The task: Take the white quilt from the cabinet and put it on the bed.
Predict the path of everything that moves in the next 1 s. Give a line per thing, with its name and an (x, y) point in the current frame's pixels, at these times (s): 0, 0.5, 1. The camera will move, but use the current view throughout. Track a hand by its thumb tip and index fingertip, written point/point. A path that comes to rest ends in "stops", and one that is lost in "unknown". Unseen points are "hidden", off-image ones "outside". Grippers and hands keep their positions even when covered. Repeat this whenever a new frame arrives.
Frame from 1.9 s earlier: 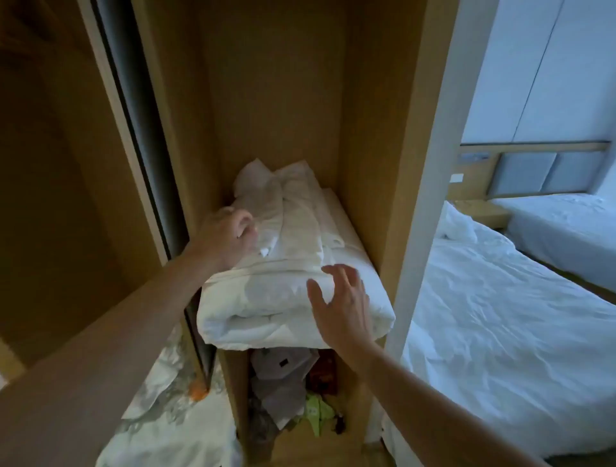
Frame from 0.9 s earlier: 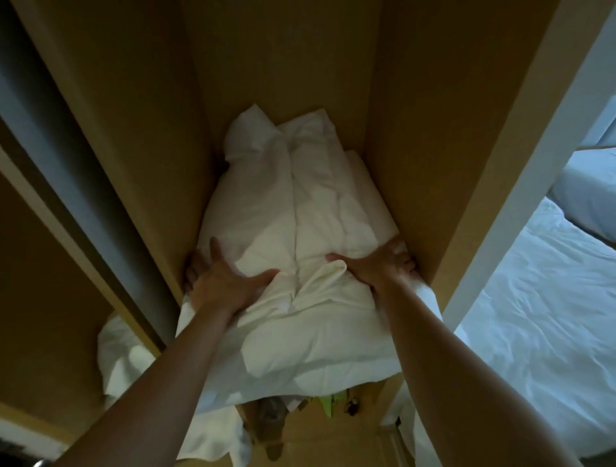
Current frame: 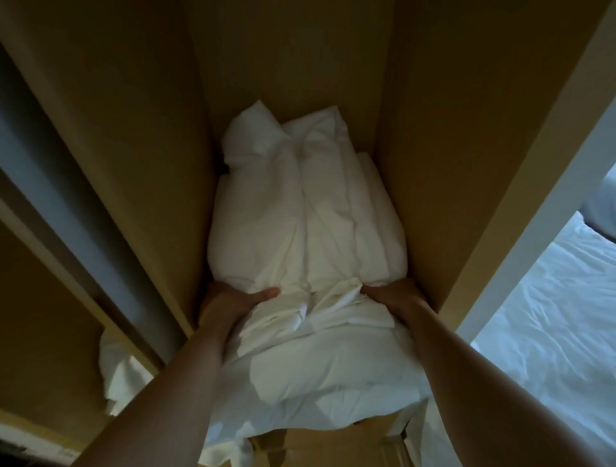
white quilt: (313, 347) (312, 413) (321, 453)
folded white sheet: (298, 226) (301, 270) (285, 300)
left hand: (281, 287)/(216, 285) (275, 329)/(203, 321) (255, 351)/(214, 349)
right hand: (353, 284)/(404, 284) (361, 324)/(408, 322) (354, 348)/(419, 339)

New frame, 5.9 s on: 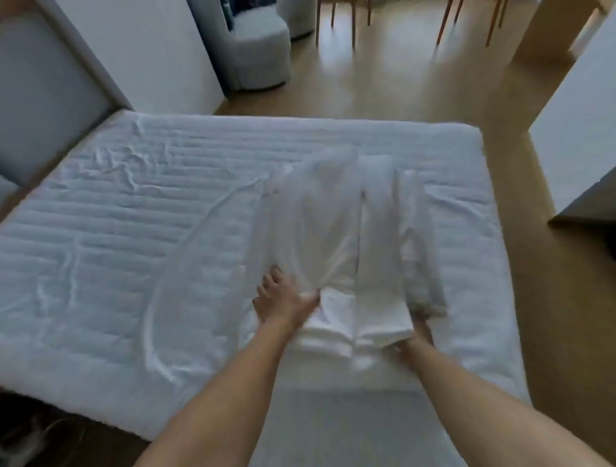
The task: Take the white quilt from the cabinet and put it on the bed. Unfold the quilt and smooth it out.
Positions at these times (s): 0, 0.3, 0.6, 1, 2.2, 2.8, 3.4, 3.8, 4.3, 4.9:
white quilt: (342, 358) (369, 257) stops
folded white sheet: (337, 250) (346, 249) (339, 245) (329, 241) (329, 240) (221, 223) (84, 295) (54, 235) (56, 190) (64, 217)
left hand: (323, 287)/(276, 270) (309, 295)/(272, 260) (315, 284)/(269, 251) (311, 285)/(262, 237) (249, 267)/(256, 257) (29, 199)/(10, 184) outside outside outside outside

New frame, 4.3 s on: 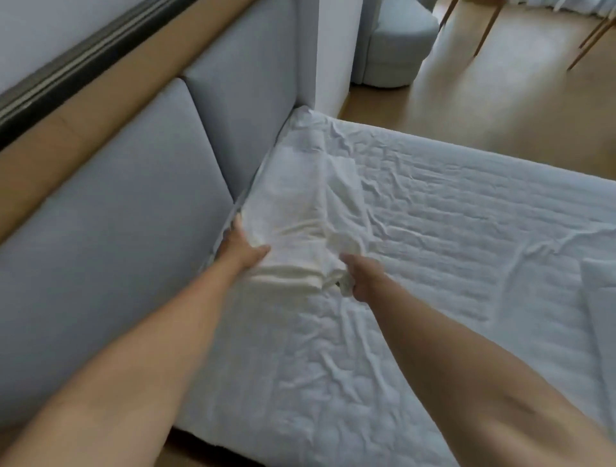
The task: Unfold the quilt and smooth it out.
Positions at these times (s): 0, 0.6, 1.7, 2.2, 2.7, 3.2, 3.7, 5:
white quilt: (603, 327) (603, 327) (603, 327) outside outside (579, 337) (520, 308) (529, 322)
folded white sheet: (303, 221) (299, 252) (299, 252) (299, 252) (299, 252) (299, 252) (299, 252) hidden
left hand: (269, 248)/(239, 216) (364, 333)/(366, 330) outside outside outside unknown
right hand: (337, 262)/(343, 261) (400, 334)/(397, 333) outside outside outside unknown

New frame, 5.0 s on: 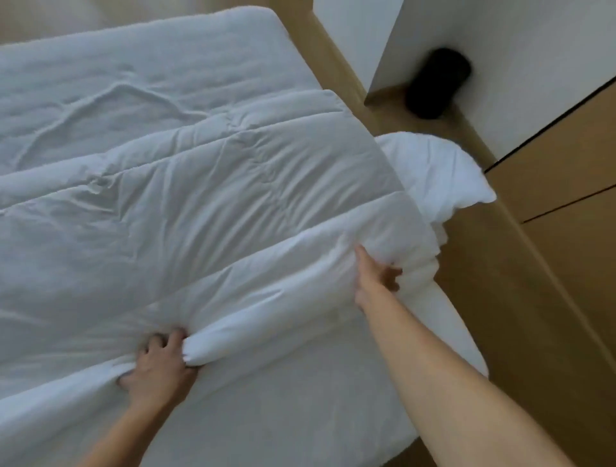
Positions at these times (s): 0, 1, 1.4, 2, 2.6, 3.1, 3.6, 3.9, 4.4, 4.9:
white quilt: (193, 241) (102, 190) (116, 177) (117, 153) (136, 178) (87, 264) (101, 376) (174, 366) (247, 330) (303, 324)
left hand: (196, 358)/(183, 338) (67, 198)/(57, 162) (84, 166)/(44, 144) (97, 169)/(75, 152) (100, 169)/(89, 178) (180, 333)/(164, 317) outside outside/(306, 410) (381, 418)/(335, 358) (389, 415)/(398, 395)
right hand: (351, 246)/(380, 269) (125, 163)/(152, 130) (137, 126)/(159, 123) (122, 64)/(149, 59) (135, 175)/(174, 177) (196, 313)/(242, 283) outside (338, 429)/(341, 418) (421, 348)/(419, 347) (396, 311)/(456, 278)

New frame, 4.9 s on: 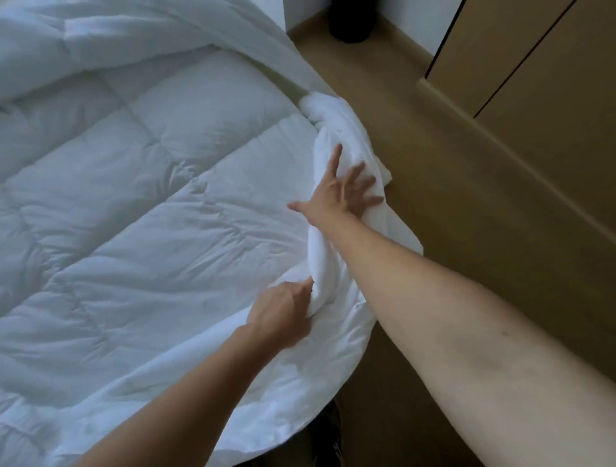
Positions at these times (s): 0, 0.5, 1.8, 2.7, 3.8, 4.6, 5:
white quilt: (144, 221) (130, 209) (86, 235) (112, 241) (29, 276) (45, 291) (16, 331)
left hand: (301, 308)/(311, 288) (230, 223)/(244, 197) outside outside outside outside outside
right hand: (295, 206)/(344, 150) (407, 190)/(420, 187) outside outside outside outside outside

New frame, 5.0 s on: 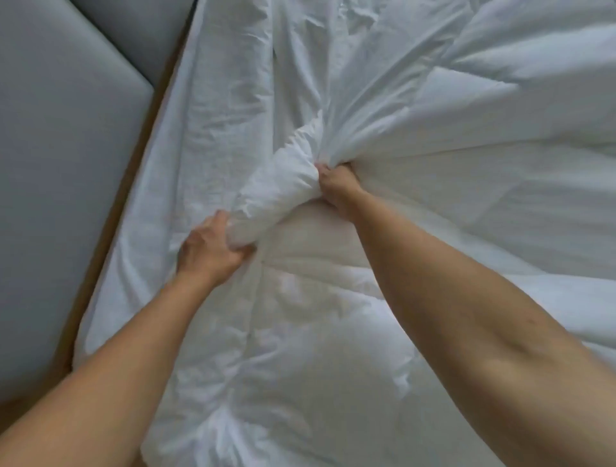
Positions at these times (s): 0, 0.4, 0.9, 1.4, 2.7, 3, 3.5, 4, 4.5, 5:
white quilt: (452, 212) (468, 271) (532, 262) outside outside outside outside outside outside outside
left hand: (253, 246)/(227, 224) (389, 329)/(368, 267) outside outside unknown
right hand: (317, 161)/(318, 171) (351, 265)/(370, 232) outside outside unknown

